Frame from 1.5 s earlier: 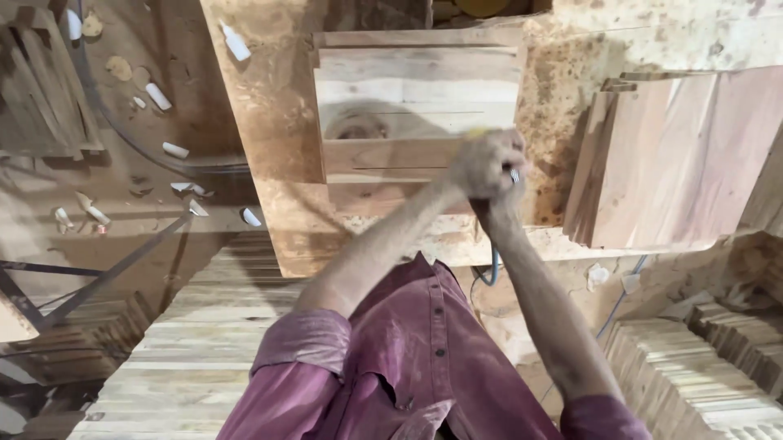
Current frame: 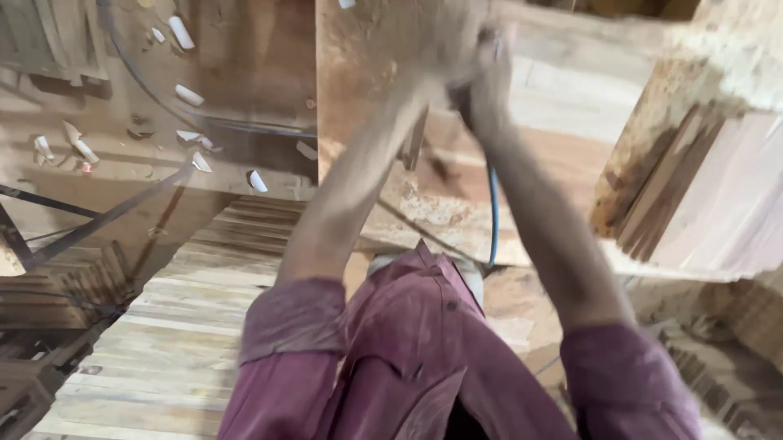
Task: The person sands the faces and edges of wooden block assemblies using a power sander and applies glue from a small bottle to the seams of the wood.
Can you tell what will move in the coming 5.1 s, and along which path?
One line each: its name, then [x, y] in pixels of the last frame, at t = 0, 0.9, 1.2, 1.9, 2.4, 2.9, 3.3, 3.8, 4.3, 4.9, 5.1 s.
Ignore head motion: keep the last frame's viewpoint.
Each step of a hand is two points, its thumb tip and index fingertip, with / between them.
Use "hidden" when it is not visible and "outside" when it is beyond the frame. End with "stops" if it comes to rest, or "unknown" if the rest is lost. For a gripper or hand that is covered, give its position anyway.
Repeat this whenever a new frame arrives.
yellow and black pneumatic sander: [471, 67] [540, 113] [606, 108] [539, 144] [466, 137] [439, 137] [518, 138] [527, 133] [569, 175] [441, 149] [435, 154]
left hand: [494, 55]/[492, 56] [580, 94]/[574, 96] [643, 95]/[618, 105] [579, 137]/[566, 138] [503, 94]/[497, 96] [463, 128]/[459, 134] [525, 138]/[535, 116] [459, 134]/[454, 85] [442, 144]/[445, 90] [390, 97]/[390, 80] [344, 83]/[335, 70]
right hand: [458, 64]/[474, 35] [522, 93]/[539, 76] [579, 96]/[608, 89] [520, 126]/[539, 109] [445, 117]/[459, 88] [417, 126]/[429, 105] [505, 140]/[519, 124] [521, 132]/[531, 125] [568, 170]/[582, 167] [422, 149]/[423, 139] [424, 150]/[423, 141]

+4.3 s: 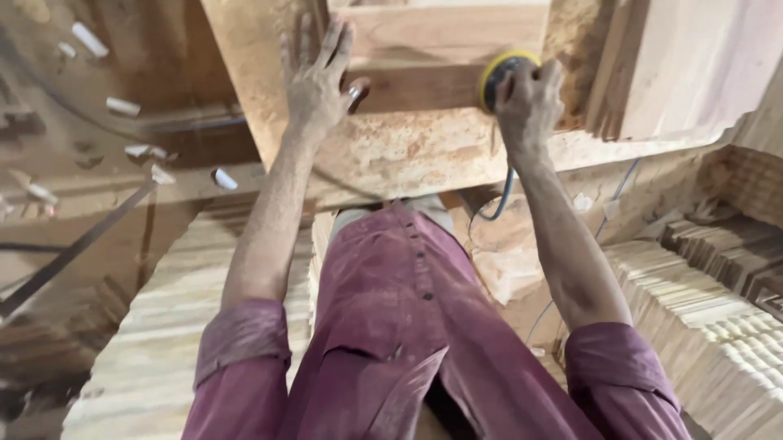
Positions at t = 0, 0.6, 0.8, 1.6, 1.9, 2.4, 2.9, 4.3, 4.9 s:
yellow and black pneumatic sander: [511, 83] [361, 88] [357, 95] outside outside outside outside outside outside
small white glue bottle: hidden hidden hidden outside outside outside [293, 41] [415, 105] [441, 90]
left hand: [368, 86]/[349, 22] [290, 44]/[282, 24] [241, 44]/[226, 31] outside outside outside [308, 37]/[294, 28] [420, 103]/[410, 109] [447, 91]/[435, 96]
right hand: [509, 78]/[523, 70] [341, 93]/[338, 82] [344, 94]/[339, 84] outside outside outside outside outside outside

